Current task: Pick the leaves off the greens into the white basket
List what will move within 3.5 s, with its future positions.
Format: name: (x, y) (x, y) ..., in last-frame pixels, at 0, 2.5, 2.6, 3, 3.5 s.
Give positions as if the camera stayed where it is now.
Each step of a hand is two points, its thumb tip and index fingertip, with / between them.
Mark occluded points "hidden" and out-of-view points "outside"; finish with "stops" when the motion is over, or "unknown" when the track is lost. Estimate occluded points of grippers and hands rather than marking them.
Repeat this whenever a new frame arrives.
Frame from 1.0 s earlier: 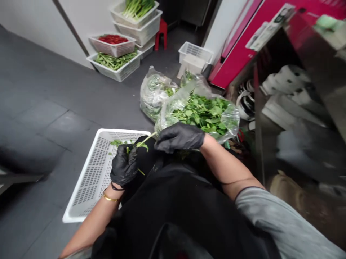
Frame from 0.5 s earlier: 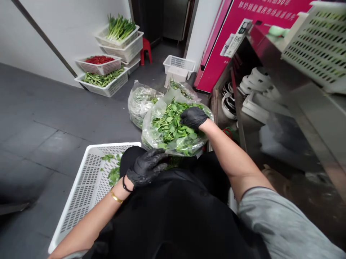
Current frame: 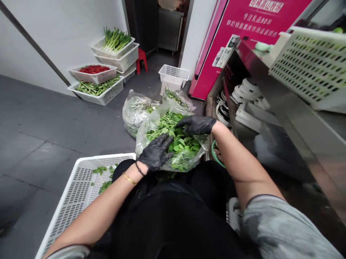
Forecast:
bunch of leafy green stems: hidden (164, 163) (152, 169) (134, 158) (128, 162)
left hand: (172, 156)/(172, 141) (140, 136)/(158, 144) (140, 144)/(152, 148) (130, 152)/(132, 150) (129, 154)/(129, 147)
right hand: (183, 134)/(175, 130) (152, 149)/(149, 151) (144, 163)/(135, 162) (161, 152)/(152, 142) (149, 169)/(146, 167)

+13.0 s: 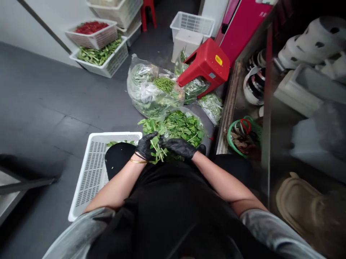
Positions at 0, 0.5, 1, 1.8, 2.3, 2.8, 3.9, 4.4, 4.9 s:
bunch of leafy green stems: (153, 138) (143, 154) (121, 170) (67, 180) (29, 199) (24, 206) (68, 178) (62, 180) (69, 175)
left hand: (157, 133)/(158, 136) (152, 157)/(156, 152) unknown
right hand: (166, 145)/(164, 145) (155, 171)/(156, 163) (137, 178)/(132, 175) (107, 192)/(111, 187) (71, 196)/(74, 177) (73, 181)/(81, 171) (74, 181)/(89, 177) (73, 182)/(80, 177) (87, 185)/(88, 185)

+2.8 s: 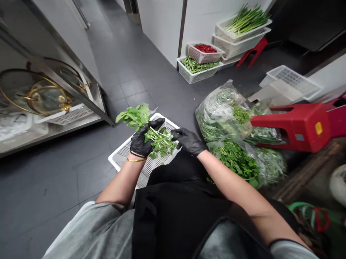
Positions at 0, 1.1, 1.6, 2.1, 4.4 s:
bunch of leafy green stems: (147, 129) (174, 132) (170, 131) (167, 130) (150, 136)
left hand: (147, 123)/(152, 123) (178, 136)/(174, 140) (172, 134)/(172, 138) unknown
right hand: (169, 136)/(169, 132) (183, 138)/(183, 141) (181, 138)/(178, 137) (173, 145)/(169, 145) (161, 145)/(160, 144)

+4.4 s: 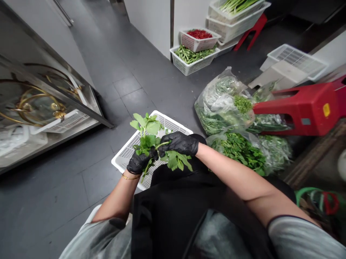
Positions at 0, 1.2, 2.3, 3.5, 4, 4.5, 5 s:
bunch of leafy green stems: (149, 140) (177, 142) (165, 140) (170, 140) (168, 142) (165, 142) (162, 150)
right hand: (161, 149)/(160, 146) (182, 139)/(180, 135) (175, 134)/(166, 129) (185, 145)/(178, 142) (185, 144)/(175, 142) (196, 132)/(189, 133) (176, 156)/(172, 154)

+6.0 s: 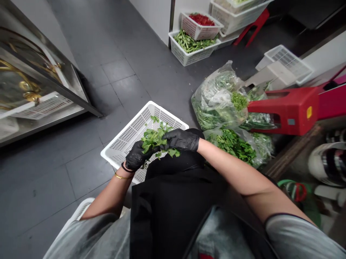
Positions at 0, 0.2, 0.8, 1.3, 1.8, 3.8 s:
bunch of leafy green stems: (155, 140) (151, 139) (154, 138) (145, 140) (214, 139) (200, 157)
left hand: (160, 150)/(157, 149) (152, 145)/(153, 147) (157, 145)/(155, 145) (139, 138)/(145, 133) unknown
right hand: (161, 146)/(163, 145) (180, 124)/(179, 132) (166, 121)/(169, 125) (173, 117)/(170, 115) (225, 141)/(228, 126) (209, 160)/(210, 160)

